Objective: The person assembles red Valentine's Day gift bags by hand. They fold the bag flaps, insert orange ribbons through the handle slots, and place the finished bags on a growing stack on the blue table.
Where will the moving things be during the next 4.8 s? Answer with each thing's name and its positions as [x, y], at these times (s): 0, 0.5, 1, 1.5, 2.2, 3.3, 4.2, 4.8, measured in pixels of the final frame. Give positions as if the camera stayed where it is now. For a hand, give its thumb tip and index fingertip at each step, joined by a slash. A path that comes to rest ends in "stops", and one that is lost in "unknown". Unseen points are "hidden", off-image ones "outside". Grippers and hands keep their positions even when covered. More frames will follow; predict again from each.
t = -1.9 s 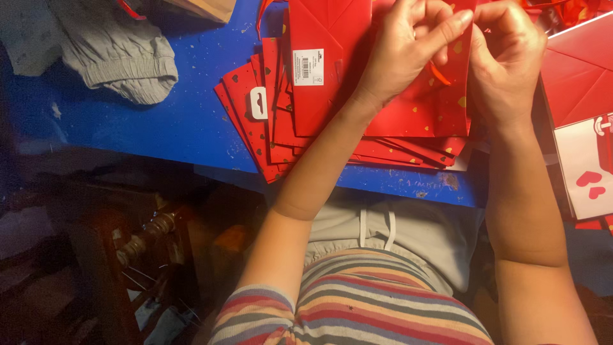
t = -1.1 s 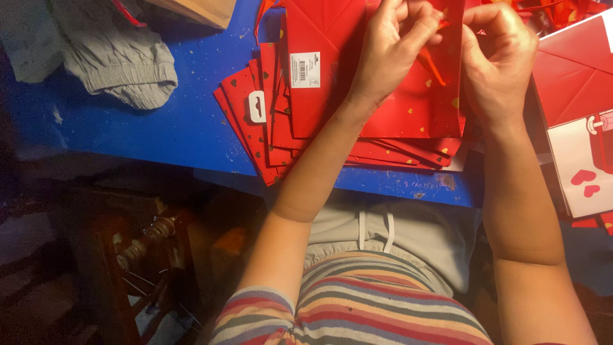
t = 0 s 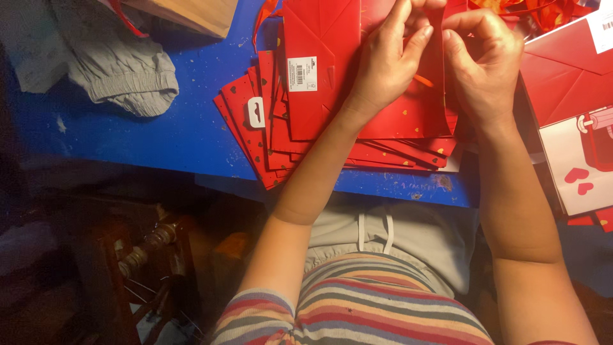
left hand: [434, 23]/outside [438, 23]/outside [437, 19]/outside [426, 22]/outside [423, 17]/outside [438, 37]/[442, 16] [435, 30]/[443, 5] [439, 32]/[443, 11]
right hand: [449, 34]/[448, 25] [445, 33]/[448, 14] [449, 36]/[449, 17] [447, 36]/[448, 14] [458, 36]/[455, 25] [479, 29]/[464, 23] [456, 39]/[453, 25] [458, 36]/[457, 25]

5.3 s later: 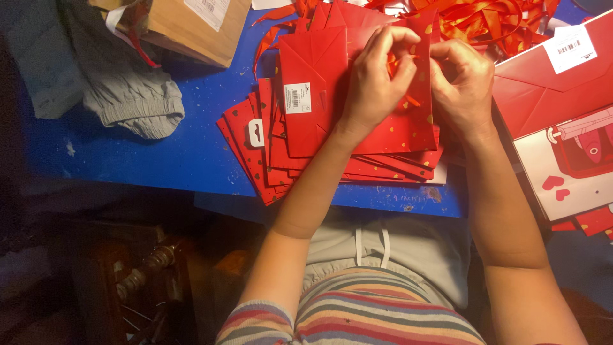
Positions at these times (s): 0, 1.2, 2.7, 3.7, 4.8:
orange ribbon handle: [411, 100] [409, 99] [411, 98] [408, 98] [405, 77]
left hand: [409, 56]/[411, 38] [414, 58]/[408, 52] [410, 56]/[411, 40] [406, 53]/[405, 40] [442, 78]/[411, 86]

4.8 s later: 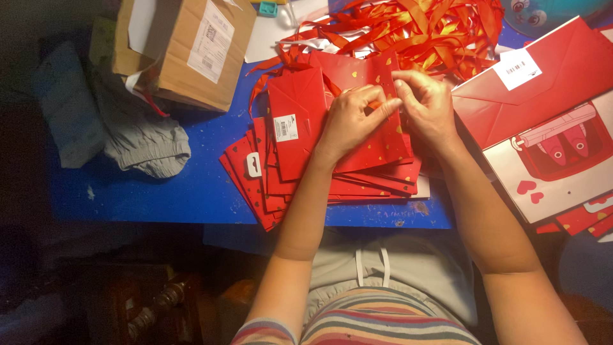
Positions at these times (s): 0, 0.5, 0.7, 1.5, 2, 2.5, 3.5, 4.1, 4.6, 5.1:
red gift bag with gold hearts: [337, 117] [329, 116] [331, 116] [341, 100] [339, 95] [333, 91] [334, 95] [334, 93] [329, 93] [328, 94]
orange ribbon handle: [372, 105] [350, 91] [357, 91] [345, 67] [343, 63] [343, 68] [346, 67] [337, 71] [330, 71] [327, 73]
left hand: [398, 104]/[376, 113] [370, 81]/[361, 87] [379, 85]/[367, 92] [388, 90]/[383, 90] [388, 91]/[376, 97] [385, 98]/[369, 106] [390, 98]/[372, 105] [386, 98]/[372, 100] [376, 107]/[369, 99] [377, 103]/[371, 99]
right hand: [398, 85]/[392, 79] [386, 126]/[376, 112] [390, 131]/[375, 96] [388, 104]/[389, 96] [390, 104]/[391, 99] [383, 107]/[390, 98] [389, 106]/[391, 99] [393, 104]/[395, 97] [388, 108]/[391, 100] [392, 104]/[391, 96]

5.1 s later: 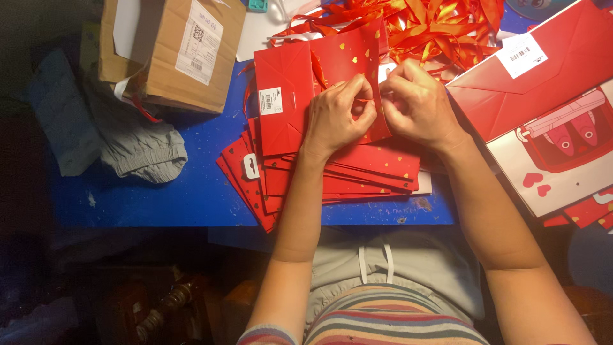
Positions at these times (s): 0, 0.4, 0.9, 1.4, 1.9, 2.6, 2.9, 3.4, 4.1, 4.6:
red gift bag with gold hearts: [321, 93] [325, 100] [323, 102] [325, 95] [330, 95] [332, 98] [331, 101] stops
orange ribbon handle: [319, 71] [328, 75] [326, 80] [324, 76] [325, 73] [330, 69] [359, 102] [377, 112] [358, 61] [349, 67]
left hand: [372, 101]/[366, 97] [377, 111]/[370, 105] [374, 118]/[367, 111] [377, 112]/[370, 108] [384, 107]/[373, 101] [390, 113]/[376, 109] [382, 109]/[352, 82] [395, 123]/[388, 66] [388, 112]/[378, 110] [386, 103]/[370, 109]
right hand: [389, 101]/[386, 92] [388, 115]/[395, 106] [388, 117]/[389, 111] [395, 114]/[396, 102] [397, 108]/[403, 102] [411, 120]/[414, 116] [408, 119]/[412, 118] [409, 119]/[413, 118] [409, 102]/[416, 104] [402, 104]/[397, 97]

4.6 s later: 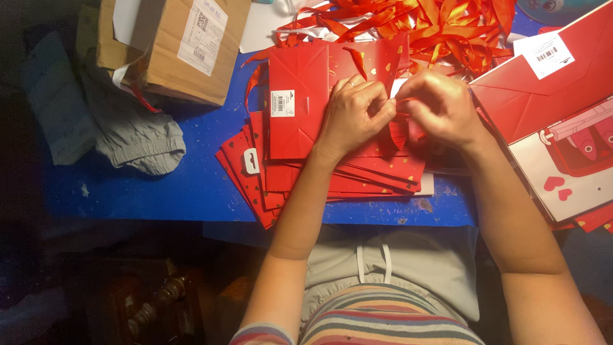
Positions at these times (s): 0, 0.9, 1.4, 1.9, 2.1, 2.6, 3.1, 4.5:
orange ribbon handle: [358, 63] [365, 61] [371, 66] [373, 69] [373, 72] [380, 114] stops
left hand: [395, 102]/[378, 107] [395, 93]/[380, 102] [391, 113]/[383, 109] stops
right hand: [410, 103]/[406, 96] [396, 118]/[403, 106] [403, 110]/[414, 101] [404, 116]/[412, 107] [405, 113]/[408, 101] [405, 119]/[410, 109] [408, 120]/[413, 110] [403, 120]/[407, 102]

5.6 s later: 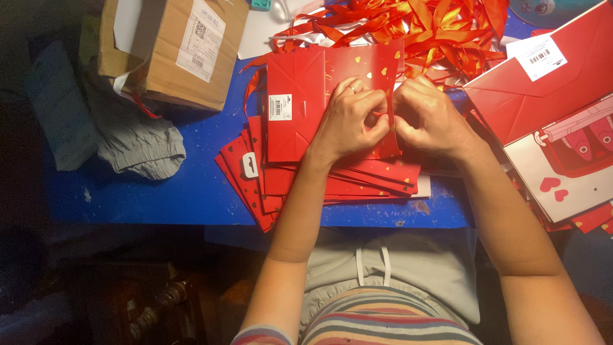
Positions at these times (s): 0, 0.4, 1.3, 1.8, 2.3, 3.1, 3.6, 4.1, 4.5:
red gift bag with gold hearts: [332, 103] [333, 102] [333, 102] [332, 102] [332, 102] [333, 103] [327, 109] [308, 122] [303, 151]
orange ribbon handle: [377, 117] [378, 116] hidden hidden hidden hidden [453, 128] hidden hidden
left hand: [384, 117]/[377, 115] [384, 117]/[376, 115] [385, 116]/[376, 113] [382, 117]/[376, 111] [378, 117]/[377, 103] [391, 121]/[382, 111] [378, 119]/[367, 109] [362, 127]/[353, 113] [332, 155]/[331, 146]
right hand: [398, 120]/[403, 108] [400, 122]/[407, 111] [395, 119]/[404, 107] [395, 118]/[403, 107] [395, 121]/[398, 107] [401, 127]/[407, 115] [456, 87]/[455, 93] [429, 38]/[432, 29] [382, 135]/[369, 130]

